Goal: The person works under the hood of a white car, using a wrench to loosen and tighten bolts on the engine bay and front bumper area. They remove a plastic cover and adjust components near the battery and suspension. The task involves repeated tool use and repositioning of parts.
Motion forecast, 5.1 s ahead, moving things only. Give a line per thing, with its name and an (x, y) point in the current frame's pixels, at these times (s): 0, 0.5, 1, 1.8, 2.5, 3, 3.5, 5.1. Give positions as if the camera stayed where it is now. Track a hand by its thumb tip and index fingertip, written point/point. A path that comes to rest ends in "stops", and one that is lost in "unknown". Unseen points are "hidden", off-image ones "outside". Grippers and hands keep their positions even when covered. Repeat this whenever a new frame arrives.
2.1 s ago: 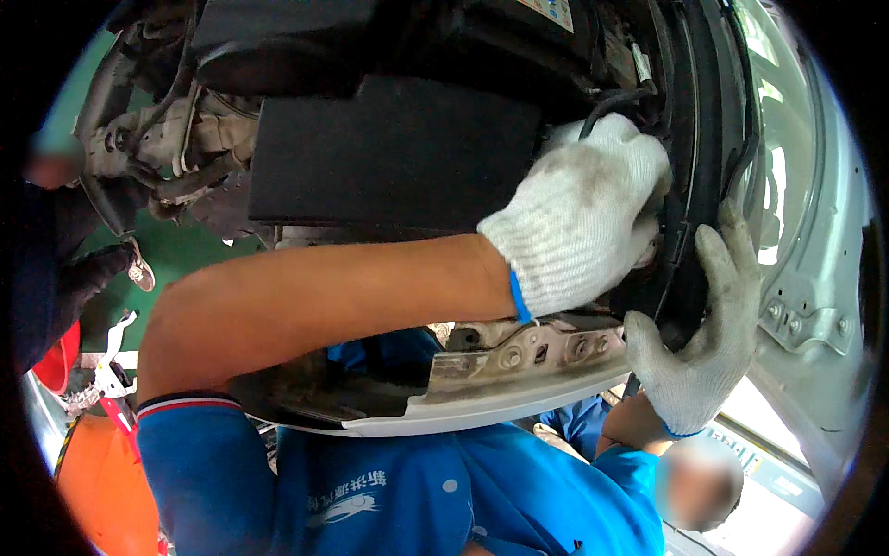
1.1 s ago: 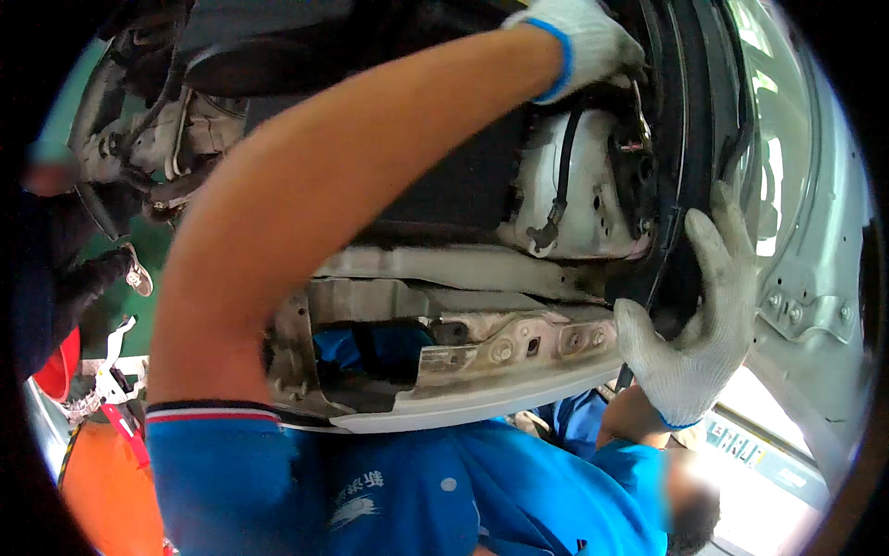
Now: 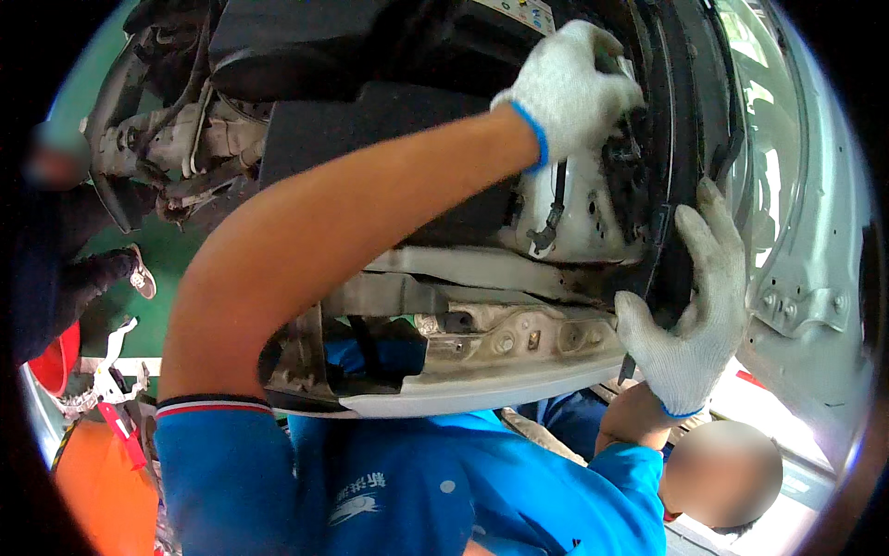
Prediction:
chrome ratchet wrench with socket: (625, 122) (626, 95) (627, 97) (629, 100) (632, 102) (632, 104) (632, 105) (627, 144)
left hand: (625, 93)/(604, 56) (608, 73)/(620, 56) (636, 144)/(626, 109) (628, 61)/(604, 53) (615, 68)/(609, 63) (639, 153)/(629, 120) (618, 79)/(609, 59) (613, 124)/(626, 98)
right hand: (642, 298)/(684, 212) (640, 298)/(683, 202) (631, 294)/(679, 205) (631, 293)/(681, 208) (635, 294)/(681, 204) (641, 305)/(679, 213) (634, 298)/(678, 212) (628, 282)/(678, 205)

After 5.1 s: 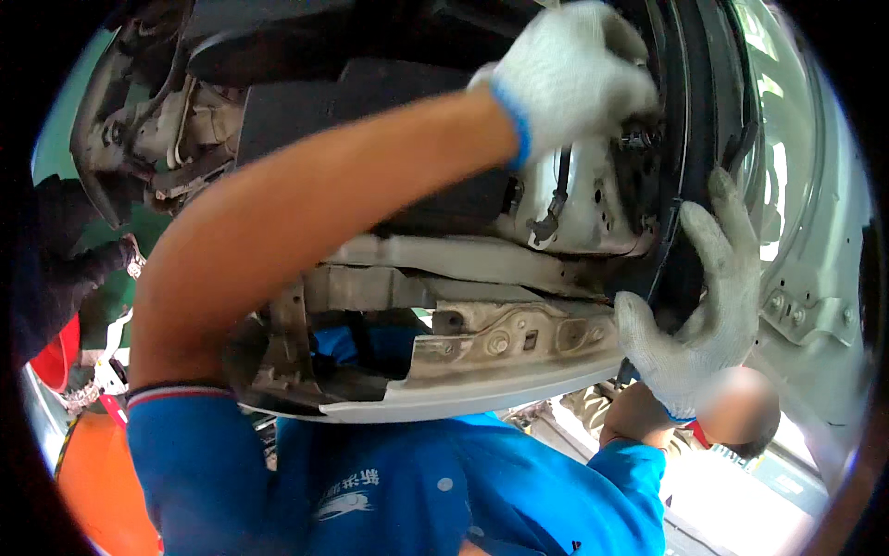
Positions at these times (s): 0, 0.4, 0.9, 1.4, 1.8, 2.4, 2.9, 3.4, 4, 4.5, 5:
chrome ratchet wrench with socket: (639, 131) (647, 85) (640, 106) (641, 94) (642, 85) (638, 90) (641, 94) (644, 99) (660, 95) (656, 87) (657, 140)
left hand: (625, 108)/(640, 80) (654, 42)/(636, 27) (647, 86)/(634, 66) (632, 150)/(630, 117) (656, 40)/(654, 35) (619, 64)/(640, 51) (646, 127)/(638, 96) (648, 70)/(637, 49) (638, 67)/(645, 57) (646, 71)/(653, 55) (661, 114)/(661, 85)
right hand: (636, 282)/(694, 201) (640, 286)/(696, 199) (648, 296)/(699, 205) (647, 292)/(690, 199) (638, 292)/(691, 198) (642, 296)/(690, 207) (640, 296)/(685, 211) (641, 294)/(687, 207) (656, 298)/(677, 236) (640, 315)/(665, 285) (659, 322)/(678, 294)

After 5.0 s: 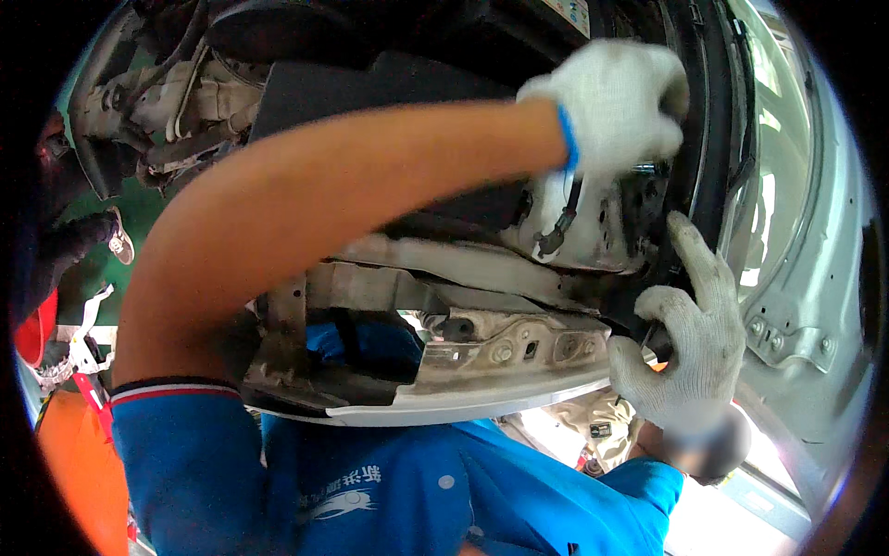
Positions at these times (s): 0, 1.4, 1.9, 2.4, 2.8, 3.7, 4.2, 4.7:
chrome ratchet wrench with socket: (653, 161) (652, 163) (648, 139) (644, 118) (652, 149) (644, 124) (650, 113) (648, 154)
left hand: (660, 136)/(663, 108) (656, 129)/(648, 98) (644, 156)/(642, 120) (645, 113)/(651, 88) (658, 111)/(644, 77) (655, 110)/(634, 84) (668, 78)/(651, 63) (645, 126)/(647, 92)

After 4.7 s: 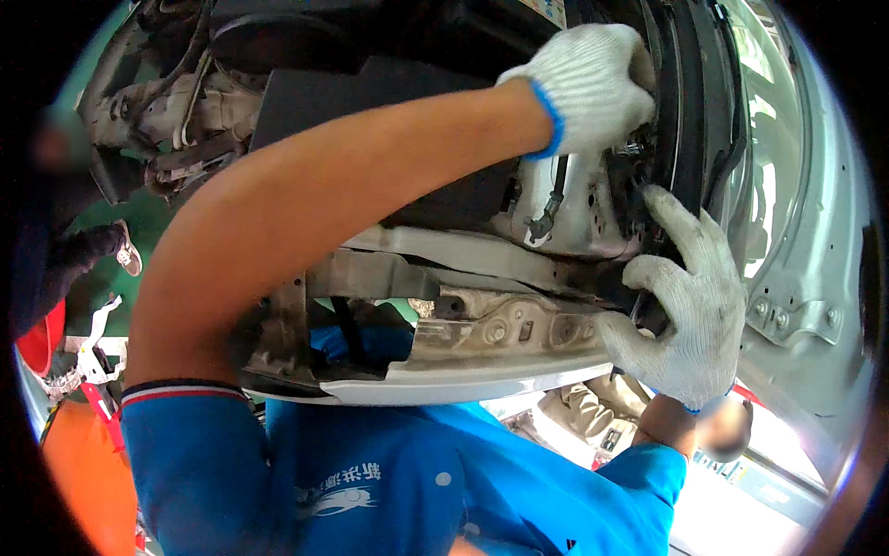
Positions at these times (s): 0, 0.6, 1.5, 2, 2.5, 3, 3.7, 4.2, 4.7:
chrome ratchet wrench with socket: (638, 136) (624, 117) (654, 134) (667, 142) (658, 140) (649, 139) (645, 128) (645, 149) (641, 133)
left hand: (632, 110)/(632, 78) (630, 86)/(616, 62) (626, 142)/(622, 120) (651, 107)/(644, 94) (622, 165)/(620, 145) (620, 100)/(609, 88) (622, 104)/(627, 93) (630, 119)/(626, 115) (621, 102)/(609, 90)
right hand: (625, 313)/(650, 280) (622, 314)/(648, 275) (636, 305)/(661, 273) (657, 313)/(678, 284) (642, 300)/(664, 272) (645, 318)/(666, 285) (639, 305)/(661, 277) stops

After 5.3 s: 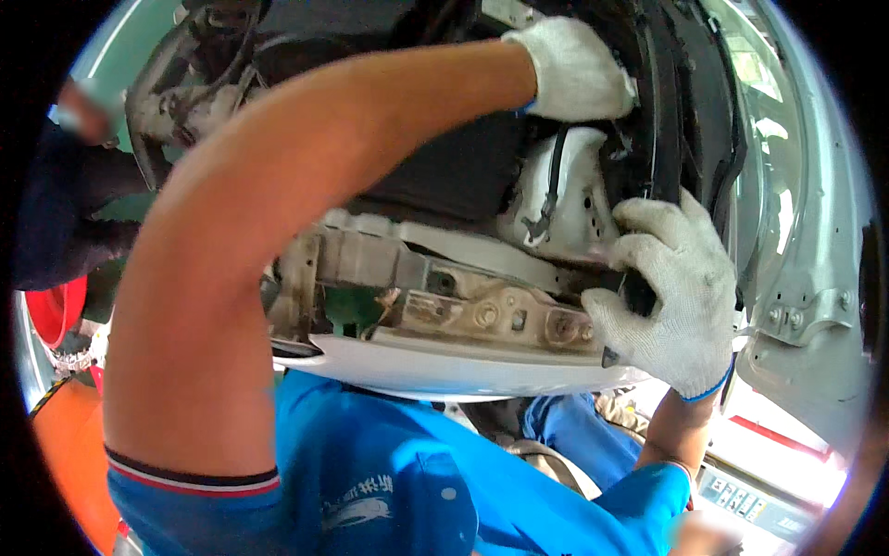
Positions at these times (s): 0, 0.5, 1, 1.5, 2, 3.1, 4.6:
chrome ratchet wrench with socket: (615, 128) (621, 120) (508, 69) (717, 239) (688, 281) (431, 326) (385, 352)
left hand: (590, 97)/(589, 93) (574, 103)/(566, 95) (513, 97)/(488, 120) (676, 303)/(706, 245) (670, 340)/(702, 287) (447, 227)/(439, 219) (400, 262)/(436, 235)
right hand: (609, 299)/(631, 263) (610, 302)/(633, 267) (562, 297)/(599, 241) (729, 269)/(718, 242) (692, 281)/(694, 251) (638, 239)/(645, 240) (637, 226)/(655, 222)

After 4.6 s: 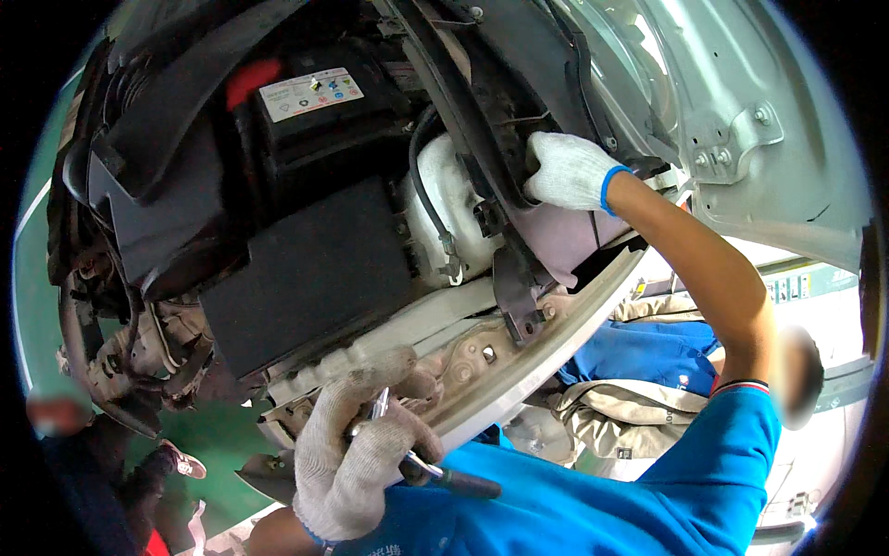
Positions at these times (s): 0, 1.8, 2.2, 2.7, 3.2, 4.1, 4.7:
chrome ratchet wrench with socket: (420, 463) (417, 440) (413, 450) (395, 438) (391, 428) (377, 427) (375, 429)
left hand: (387, 425)/(390, 351) (381, 371)/(398, 339) (382, 377)/(405, 361) (366, 375)/(395, 366) (358, 363)/(384, 355) (345, 354)/(377, 352) (341, 355)/(379, 349)
right hand: (535, 182)/(548, 164) (537, 180)/(539, 163) (539, 191)/(546, 173) stops

